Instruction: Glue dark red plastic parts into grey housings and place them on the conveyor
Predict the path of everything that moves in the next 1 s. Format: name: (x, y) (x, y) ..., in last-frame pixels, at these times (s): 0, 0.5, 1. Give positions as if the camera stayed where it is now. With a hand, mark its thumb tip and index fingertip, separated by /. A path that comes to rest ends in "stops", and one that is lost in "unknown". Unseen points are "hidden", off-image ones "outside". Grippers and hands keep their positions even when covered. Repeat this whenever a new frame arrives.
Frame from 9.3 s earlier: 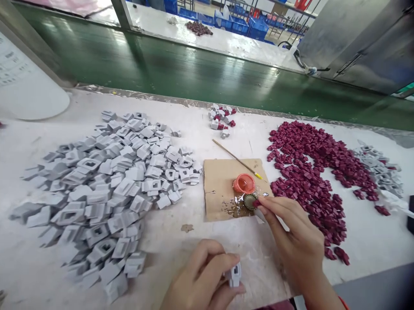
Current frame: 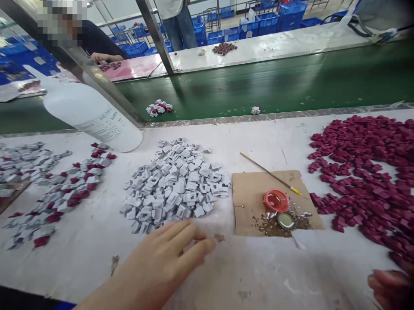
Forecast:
dark red plastic part: hidden (305, 236) (283, 221)

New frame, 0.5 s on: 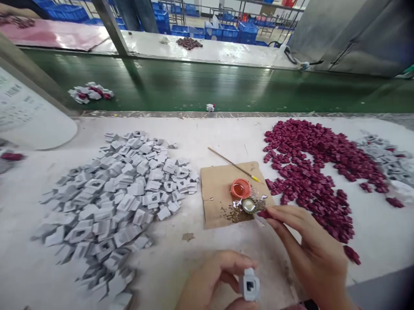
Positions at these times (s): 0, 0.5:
dark red plastic part: (264, 214) (247, 205)
right hand: (273, 219)/(267, 215) (261, 209)/(247, 205)

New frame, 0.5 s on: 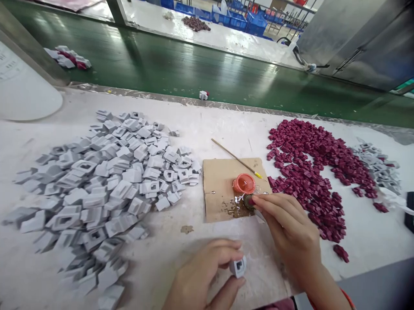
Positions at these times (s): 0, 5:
dark red plastic part: (251, 201) (164, 88)

